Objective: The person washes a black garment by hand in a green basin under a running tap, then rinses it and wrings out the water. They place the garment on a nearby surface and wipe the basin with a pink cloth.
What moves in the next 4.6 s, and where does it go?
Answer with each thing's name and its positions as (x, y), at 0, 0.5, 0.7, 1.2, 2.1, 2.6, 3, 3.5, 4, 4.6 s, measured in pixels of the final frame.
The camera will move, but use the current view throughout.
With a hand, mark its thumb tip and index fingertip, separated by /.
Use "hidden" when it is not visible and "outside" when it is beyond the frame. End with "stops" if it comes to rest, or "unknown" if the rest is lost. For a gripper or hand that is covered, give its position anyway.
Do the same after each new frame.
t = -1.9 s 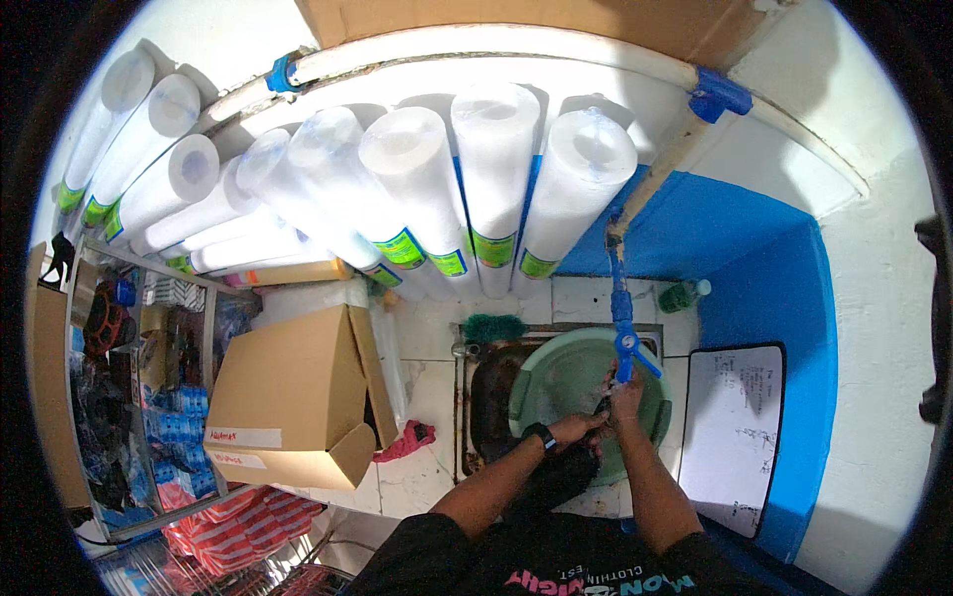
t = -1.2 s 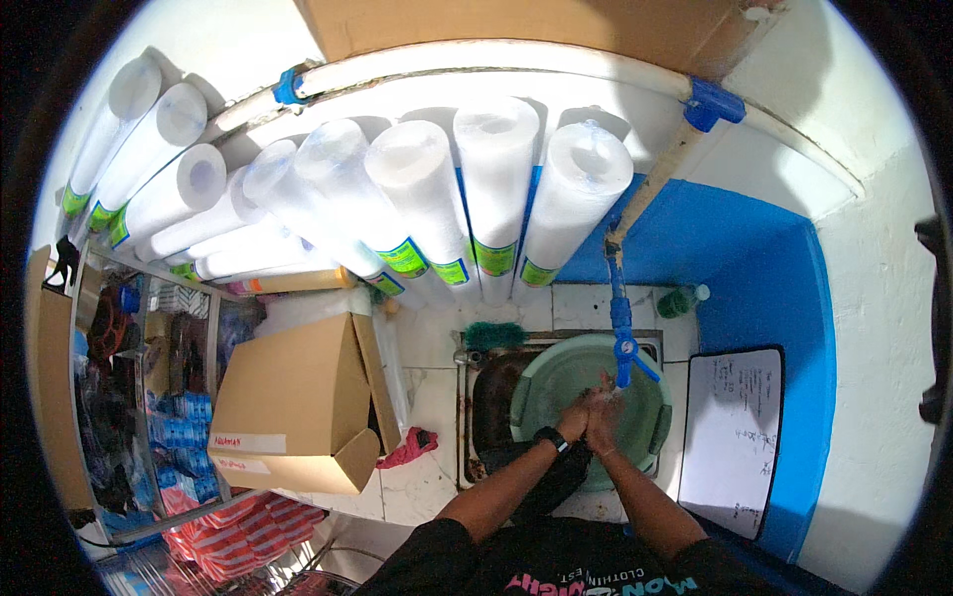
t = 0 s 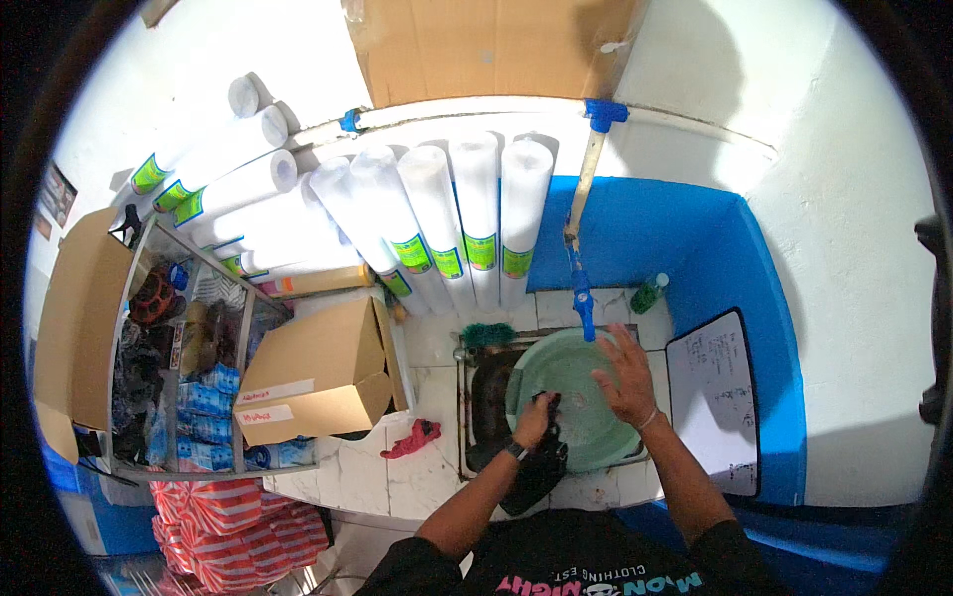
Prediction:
black fabric bag with strap: (538, 468) (506, 480) (500, 485) (491, 489) (484, 491) (479, 484) (479, 469) (506, 473) (508, 476) (500, 478)
green plastic basin: (578, 399) (582, 400) (606, 395) (604, 385) (565, 402) stops
left hand: (546, 396)/(553, 400) (476, 416)/(488, 423) (458, 420)/(469, 433) (430, 434)/(442, 449) (406, 458)/(426, 459) (444, 451)/(462, 424) (514, 442)/(489, 418) (529, 446)/(537, 439) (556, 442)/(553, 446) (542, 458)/(538, 451)
right hand: (606, 374)/(612, 342) (620, 403)/(624, 396) (597, 420)/(608, 410) (591, 443)/(601, 433) (556, 445)/(571, 411) (461, 468)/(453, 447) (533, 384)/(515, 401) (543, 376)/(538, 400) (624, 388)/(627, 366) (560, 458)/(560, 439)

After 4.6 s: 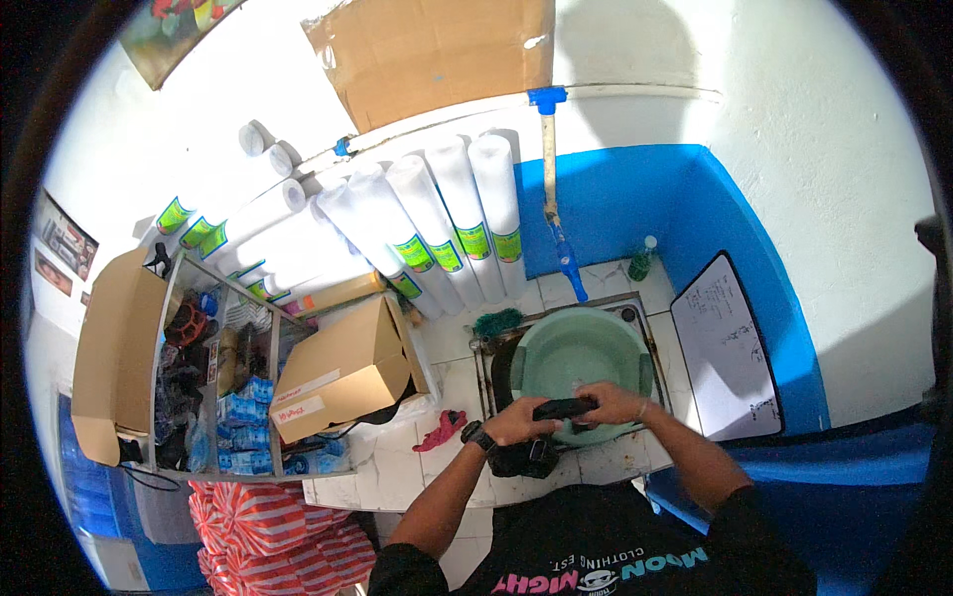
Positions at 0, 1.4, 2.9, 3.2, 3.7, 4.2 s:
left hand: (561, 424)/(559, 420) (509, 388)/(527, 386) (567, 427)/(563, 409) (558, 398)/(565, 404) (551, 387)/(546, 386) (580, 420)/(574, 416)
right hand: (580, 424)/(579, 407) (524, 394)/(531, 382) (569, 371)/(580, 376) (569, 357)/(577, 369) (548, 392)/(548, 380) (587, 400)/(559, 384)

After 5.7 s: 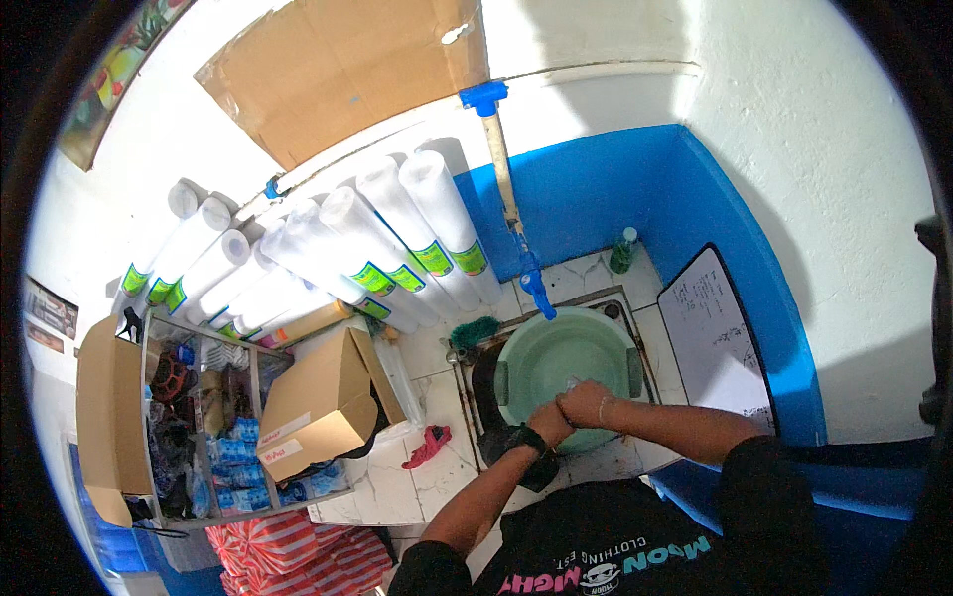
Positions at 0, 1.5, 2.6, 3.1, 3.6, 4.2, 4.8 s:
left hand: (574, 425)/(566, 410) (580, 410)/(576, 406) (568, 414)/(562, 413) (573, 409)/(570, 405) (573, 392)/(565, 387) (570, 401)/(560, 392) (551, 434)/(533, 430)
right hand: (570, 415)/(571, 410) (571, 402)/(572, 395) (582, 394)/(557, 381) (570, 405)/(570, 399) (582, 393)/(576, 387) (577, 409)/(571, 400) (568, 421)/(569, 411)

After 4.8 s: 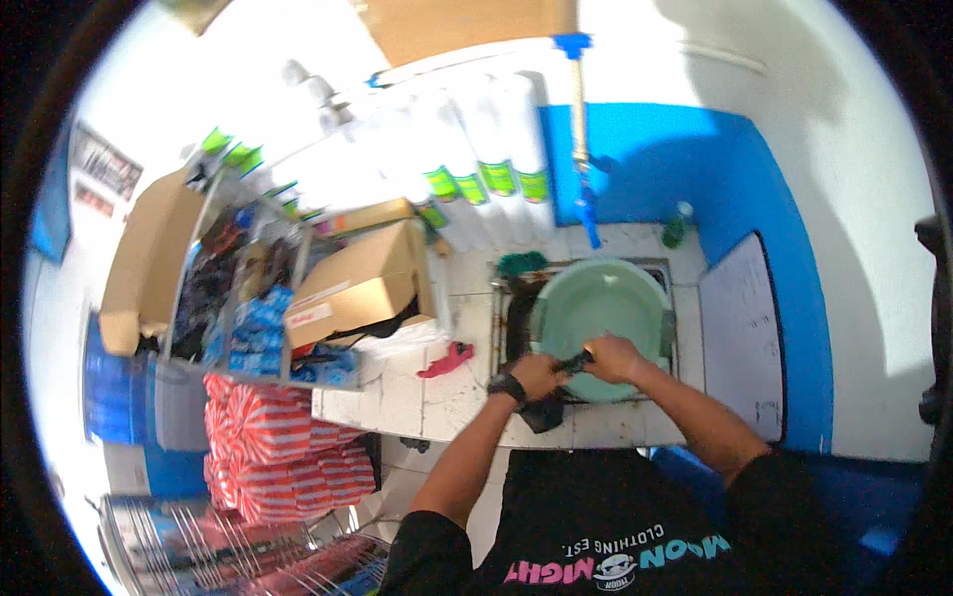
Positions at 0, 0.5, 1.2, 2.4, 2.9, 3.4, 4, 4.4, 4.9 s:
black fabric bag with strap: (542, 402) (545, 418) (419, 523) (410, 549) (433, 553) (433, 590) (423, 563) (437, 545) (425, 564)
pink cloth: (448, 359) (448, 359) (448, 359) (448, 359) (448, 359) (448, 359) (448, 364) (537, 322) hidden
left hand: (568, 375)/(552, 369) (534, 415)/(528, 404) (340, 576)/(318, 568) (339, 559)/(369, 568) (326, 577)/outside outside outside outside outside
right hand: (588, 368)/(591, 358) (538, 451)/(549, 373) (491, 439)/(488, 449) (457, 560)/(436, 554) (475, 522)/(445, 510) (489, 562)/(467, 563) (465, 367)/(449, 357) (532, 335)/(540, 316) (457, 320)/(456, 308)

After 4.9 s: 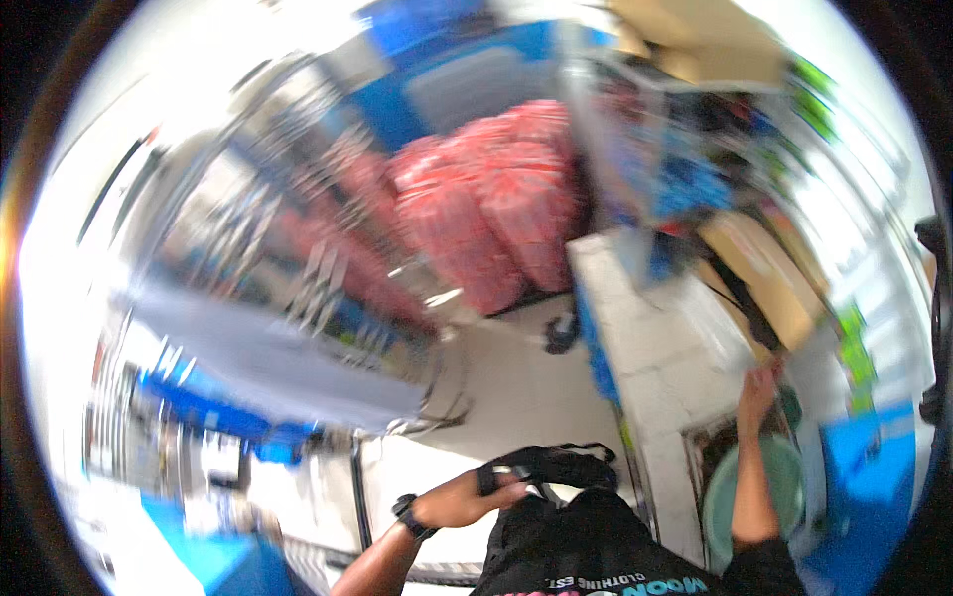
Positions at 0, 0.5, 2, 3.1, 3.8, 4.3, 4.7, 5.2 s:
black fabric bag with strap: (554, 466) (467, 504) (476, 426) (672, 314) stops
pink cloth: hidden hidden (768, 370) (768, 370) (776, 361) (702, 395) (678, 438) (667, 471)
left hand: (519, 489)/(508, 500) (428, 515)/(432, 523) (288, 352)/(295, 346) (515, 427)/(515, 419) (531, 460)/(530, 453) (578, 467)/(576, 459) (658, 423)/(659, 419) (657, 483)/(664, 475)
right hand: (747, 372)/(752, 365) (489, 468)/(486, 461) (530, 409)/(532, 386) (651, 422)/(654, 394) (757, 367)/(773, 363) (695, 411)/(700, 399) (672, 443)/(669, 433) (662, 487)/(666, 487)

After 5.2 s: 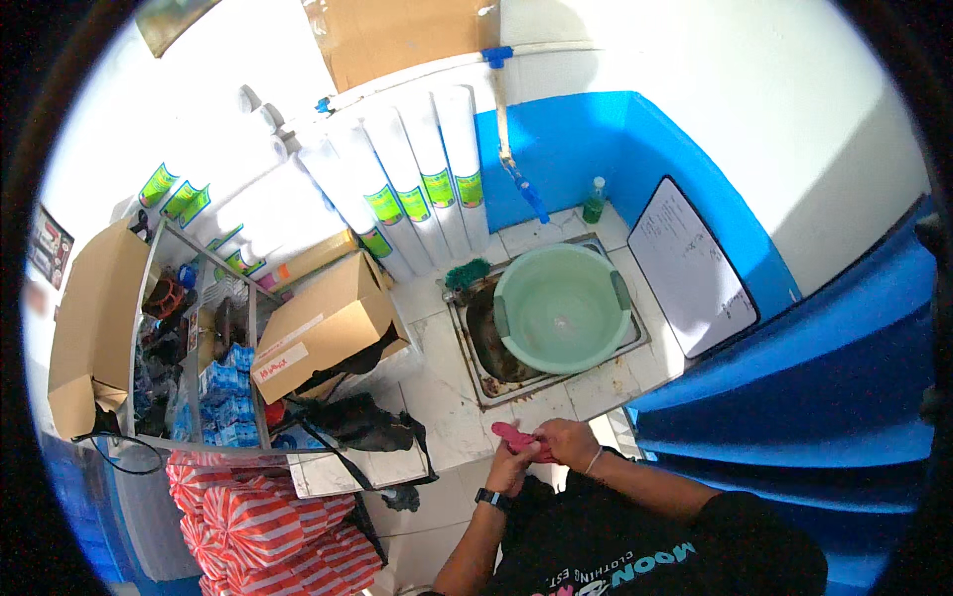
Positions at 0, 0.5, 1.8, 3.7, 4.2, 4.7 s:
green plastic basin: (561, 308) (561, 308) (561, 308) (561, 308) (537, 323) (536, 325)
pink cloth: (521, 441) (597, 430) (452, 357) (607, 253) (624, 304) (602, 251)
left hand: (536, 442)/(529, 428) (537, 460)/(537, 447) (478, 534)/(475, 531) (540, 434)/(521, 423) (494, 366)/(472, 362) (490, 383)/(469, 380)
right hand: (540, 436)/(541, 429) (663, 365)/(646, 367) (442, 363)/(436, 345) (599, 260)/(595, 255) (621, 323)/(611, 308) (593, 257)/(589, 246)

